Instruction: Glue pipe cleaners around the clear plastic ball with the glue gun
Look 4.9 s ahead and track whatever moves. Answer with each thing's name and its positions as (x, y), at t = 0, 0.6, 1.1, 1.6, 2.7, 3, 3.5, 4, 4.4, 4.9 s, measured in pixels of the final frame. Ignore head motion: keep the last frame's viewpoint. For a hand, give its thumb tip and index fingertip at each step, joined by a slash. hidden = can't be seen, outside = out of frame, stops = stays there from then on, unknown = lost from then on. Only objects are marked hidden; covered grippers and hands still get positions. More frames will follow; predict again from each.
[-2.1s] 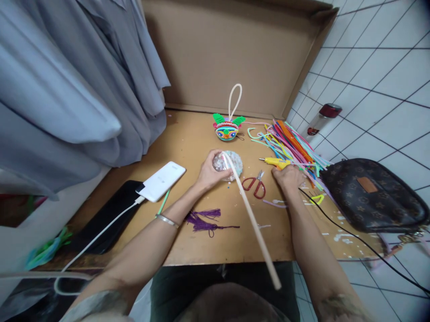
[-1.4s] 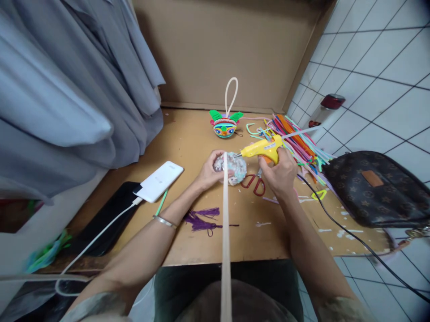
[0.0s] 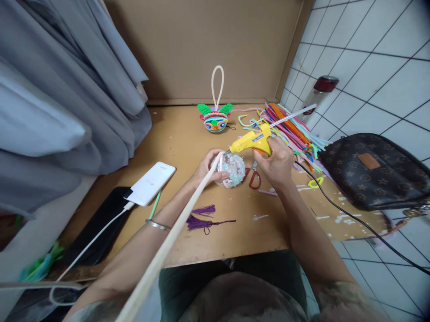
clear plastic ball: (230, 170) (229, 170) (229, 170) (229, 170) (228, 167) (221, 161) stops
cream pipe cleaner: (178, 225) (156, 219) (138, 201) (136, 202) (155, 221) (240, 223) (275, 215) (282, 208) (282, 210) (282, 217)
yellow glue gun: (253, 141) (253, 141) (254, 141) (255, 140) (263, 138) (270, 149) (267, 154) stops
left hand: (229, 176)/(224, 154) (229, 175)/(224, 155) (230, 176)/(225, 156) (229, 176)/(224, 155) (229, 173)/(222, 153) (227, 168)/(216, 149) (229, 170)/(219, 150) stops
right hand: (256, 150)/(258, 145) (256, 150)/(258, 147) (257, 149)/(258, 146) (257, 149)/(259, 149) (262, 148)/(268, 146) (268, 154)/(279, 152) (235, 161)/(236, 141) (234, 162)/(228, 163) (231, 166)/(227, 167) (229, 167)/(226, 171)

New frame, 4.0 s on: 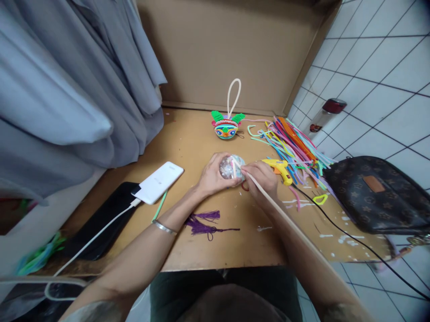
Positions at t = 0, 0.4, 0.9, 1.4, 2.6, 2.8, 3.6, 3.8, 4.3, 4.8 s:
clear plastic ball: (232, 168) (232, 168) (232, 169) (232, 168) (231, 169) (231, 170) (233, 174) (235, 175) stops
cream pipe cleaner: (289, 221) (289, 224) (288, 231) (289, 230) (297, 218) (297, 218) (274, 233) (266, 234) stops
left hand: (238, 179)/(231, 157) (237, 178)/(230, 158) (237, 179)/(231, 158) (236, 180)/(232, 159) (238, 179)/(233, 160) (237, 179)/(232, 160) (240, 186)/(237, 163) stops
right hand: (245, 170)/(239, 171) (241, 174)/(236, 175) (240, 175)/(235, 178) (239, 176)/(235, 180) (237, 177)/(234, 180) (236, 178)/(234, 180) (243, 171)/(243, 171) (244, 171)/(244, 171) (242, 172)/(244, 160) (242, 171)/(241, 161)

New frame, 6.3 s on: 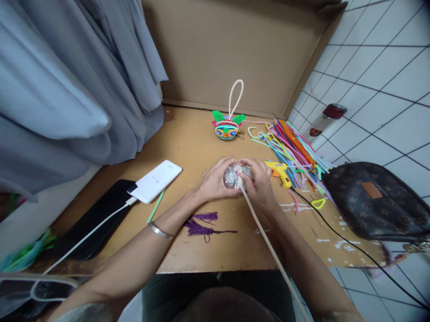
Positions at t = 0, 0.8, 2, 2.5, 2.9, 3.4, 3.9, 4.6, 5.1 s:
left hand: (241, 189)/(240, 165) (241, 190)/(239, 162) (240, 189)/(239, 164) (241, 189)/(234, 161) (241, 191)/(236, 163) (241, 188)/(240, 164) (239, 185)/(240, 165) (240, 186)/(239, 166) (239, 199)/(240, 166)

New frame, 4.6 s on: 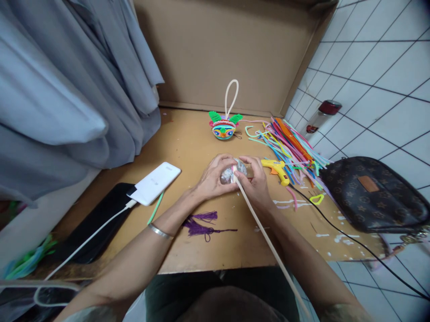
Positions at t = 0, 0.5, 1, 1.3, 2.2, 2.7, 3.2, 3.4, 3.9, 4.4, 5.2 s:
clear plastic ball: (232, 173) (234, 174) (231, 172) (231, 172) (235, 178) (235, 177) (227, 169) (220, 162) (226, 167) (229, 168) (231, 172)
cream pipe cleaner: (265, 237) (271, 235) (246, 90) (273, 103) (304, 122) (289, 106) (248, 93) (217, 88) (252, 96) (246, 91) (302, 134)
yellow glue gun: (277, 167) (277, 167) (277, 167) (277, 167) (277, 167) (277, 167) (277, 167) (271, 164) (273, 164) (264, 151) (261, 155)
left hand: (239, 185)/(237, 165) (238, 198)/(238, 165) (238, 183)/(231, 157) (238, 183)/(231, 158) (240, 191)/(239, 165) (241, 191)/(237, 162) (234, 177)/(223, 155) (227, 167)/(213, 149) (232, 174)/(221, 152) (236, 178)/(226, 155) (237, 182)/(230, 157)
right hand: (237, 172)/(238, 160) (238, 169)/(239, 159) (246, 167)/(241, 161) (243, 169)/(238, 162) (242, 167)/(234, 169) (241, 163)/(235, 167) (248, 152)/(251, 143) (263, 161)/(276, 158) (271, 169)/(280, 170) (262, 158)/(268, 160) (259, 162)/(265, 163)

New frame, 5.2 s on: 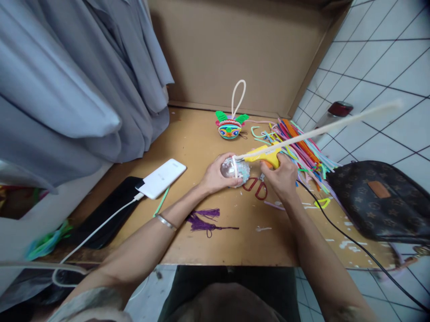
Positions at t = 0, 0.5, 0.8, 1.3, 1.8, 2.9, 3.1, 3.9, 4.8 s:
cream pipe cleaner: (309, 135) (289, 102) (308, 126) (304, 130) (304, 128) (298, 118) (309, 132) (302, 118) (303, 124)

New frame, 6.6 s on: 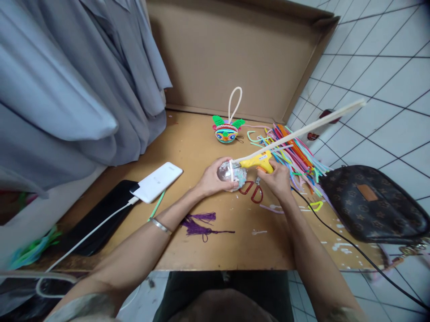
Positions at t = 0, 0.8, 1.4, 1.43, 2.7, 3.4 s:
cream pipe cleaner: (297, 133) (295, 131) (300, 138) (297, 136) (280, 116) (321, 177)
yellow glue gun: (259, 160) (259, 160) (259, 160) (259, 160) (275, 166) (280, 171)
right hand: (258, 169)/(265, 173) (258, 168)/(266, 173) (258, 168)/(264, 172) (258, 168)/(264, 172) (272, 169)/(280, 172) (251, 171)/(242, 171)

